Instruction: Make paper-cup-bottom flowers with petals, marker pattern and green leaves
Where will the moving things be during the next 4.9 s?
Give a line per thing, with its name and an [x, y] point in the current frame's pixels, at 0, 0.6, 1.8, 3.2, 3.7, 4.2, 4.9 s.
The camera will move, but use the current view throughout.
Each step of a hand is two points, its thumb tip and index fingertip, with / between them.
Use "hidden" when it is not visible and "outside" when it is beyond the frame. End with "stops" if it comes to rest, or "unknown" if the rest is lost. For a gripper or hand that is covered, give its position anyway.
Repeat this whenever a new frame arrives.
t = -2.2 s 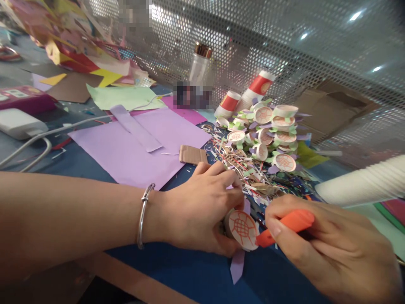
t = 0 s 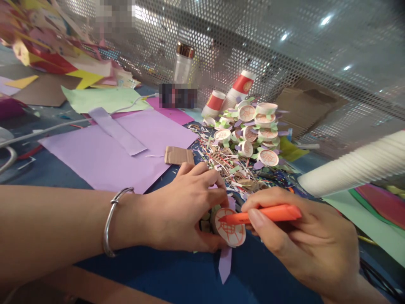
orange marker: [261, 216] [264, 221] [270, 212] [270, 208] [263, 214] [269, 206] [269, 212]
right hand: [254, 210]/[253, 222] [254, 213]/[255, 227] [254, 203]/[252, 211] [259, 199]/[259, 209] [252, 209]/[251, 213] [260, 199]/[258, 209] [259, 202]/[257, 213]

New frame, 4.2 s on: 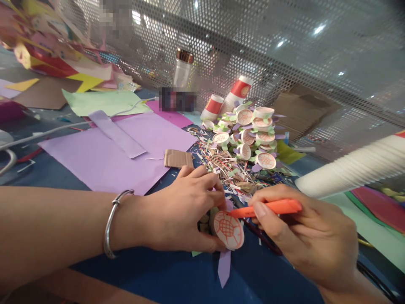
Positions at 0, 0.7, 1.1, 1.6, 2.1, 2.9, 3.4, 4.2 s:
orange marker: [266, 209] [266, 214] [272, 214] [271, 214] [275, 216] [276, 216] [275, 217] [276, 220]
right hand: [257, 202]/[255, 211] [256, 205]/[255, 215] [260, 206]/[257, 214] [262, 205]/[259, 213] [263, 205]/[262, 218] [261, 204]/[261, 217] [264, 206]/[264, 220] [263, 211]/[264, 227]

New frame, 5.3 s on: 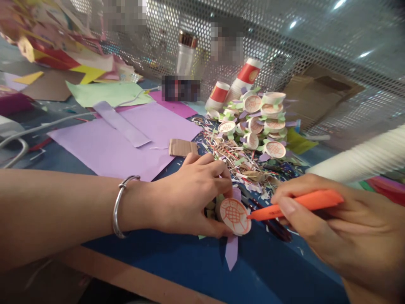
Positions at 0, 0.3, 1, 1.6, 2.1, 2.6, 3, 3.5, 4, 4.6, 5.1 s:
orange marker: [296, 205] [295, 207] [292, 212] [287, 207] [287, 219] [288, 219] [287, 217] [289, 221] [287, 222] [289, 220] [278, 217]
right hand: [277, 194]/[275, 209] [278, 194]/[277, 211] [277, 200]/[277, 217] [274, 198]/[278, 214] [271, 206]/[275, 225] [271, 206]/[272, 225] [269, 206]/[273, 224] [274, 211]/[277, 230] [273, 208]/[273, 227] [274, 208]/[270, 222] [264, 208]/[263, 222]

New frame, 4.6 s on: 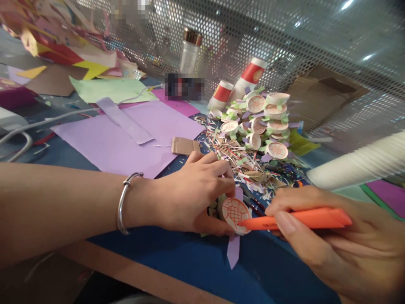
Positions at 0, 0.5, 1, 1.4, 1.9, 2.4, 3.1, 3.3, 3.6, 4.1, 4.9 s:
paper cup bottom with purple petals: [237, 216] [238, 217] [238, 217] [239, 217] [238, 217] [238, 216] [238, 217] [238, 217] [238, 217] [240, 214] [255, 182]
orange marker: [295, 220] [286, 218] [287, 219] [292, 222] [292, 222] [294, 223] [286, 219] [286, 220] [284, 218] [299, 199] [321, 170]
left hand: [236, 237]/[230, 203] [238, 237]/[231, 203] [241, 238]/[233, 203] [241, 238]/[234, 203] [239, 236]/[233, 201] [239, 236]/[234, 202] [241, 237]/[234, 203] [240, 236]/[233, 202] [237, 234]/[232, 202] [237, 231]/[235, 199] [247, 198]/[245, 164]
right hand: [279, 208]/[275, 222] [269, 208]/[269, 221] [272, 211]/[271, 225] [273, 208]/[273, 224] [277, 211]/[277, 230] [273, 211]/[274, 228] [271, 210]/[270, 223] [270, 211]/[269, 224] [268, 207]/[268, 221] unknown

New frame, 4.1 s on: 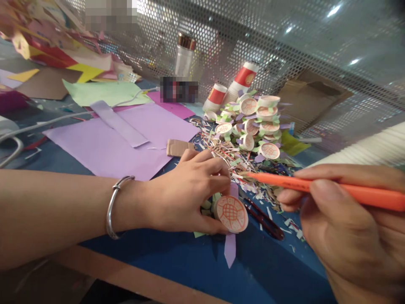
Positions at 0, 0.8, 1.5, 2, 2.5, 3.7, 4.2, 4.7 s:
paper cup bottom with purple petals: [232, 215] [244, 183] [215, 156] [193, 132] [204, 143] [208, 152] [208, 151] [207, 146]
orange marker: [274, 197] [278, 169] [252, 170] [235, 171] [229, 168] [214, 159] stops
left hand: [229, 231]/[227, 200] [237, 198]/[235, 165] [227, 145]/[218, 155] [200, 122]/[199, 134] [219, 146]/[211, 144] [219, 159]/[204, 144] [220, 146]/[202, 147] [220, 142]/[202, 143]

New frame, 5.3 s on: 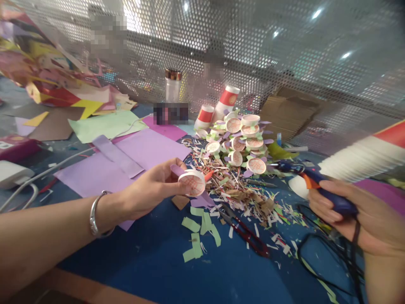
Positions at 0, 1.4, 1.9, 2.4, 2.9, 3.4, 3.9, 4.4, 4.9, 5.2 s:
paper cup bottom with purple petals: [192, 184] [195, 191] [195, 194] [196, 194] [196, 194] [195, 193] [198, 189] stops
blue hot glue gun: [318, 183] [272, 190] [271, 193] [273, 194] [273, 193] [273, 195] [282, 194] [280, 194] [280, 197] [281, 197]
left hand: [199, 186]/[184, 177] [195, 184]/[192, 186] [198, 186]/[193, 189] [198, 186]/[193, 190] [198, 186]/[194, 191] [199, 185]/[194, 190] [198, 181]/[194, 183] stops
right hand: [312, 178]/[331, 198] [258, 206]/[266, 237] [256, 212]/[266, 238] [258, 211]/[270, 238] [256, 209]/[273, 240] [255, 212]/[271, 236] [261, 210]/[277, 239] [259, 210]/[275, 237] [258, 213]/[271, 237] [258, 212]/[271, 235]

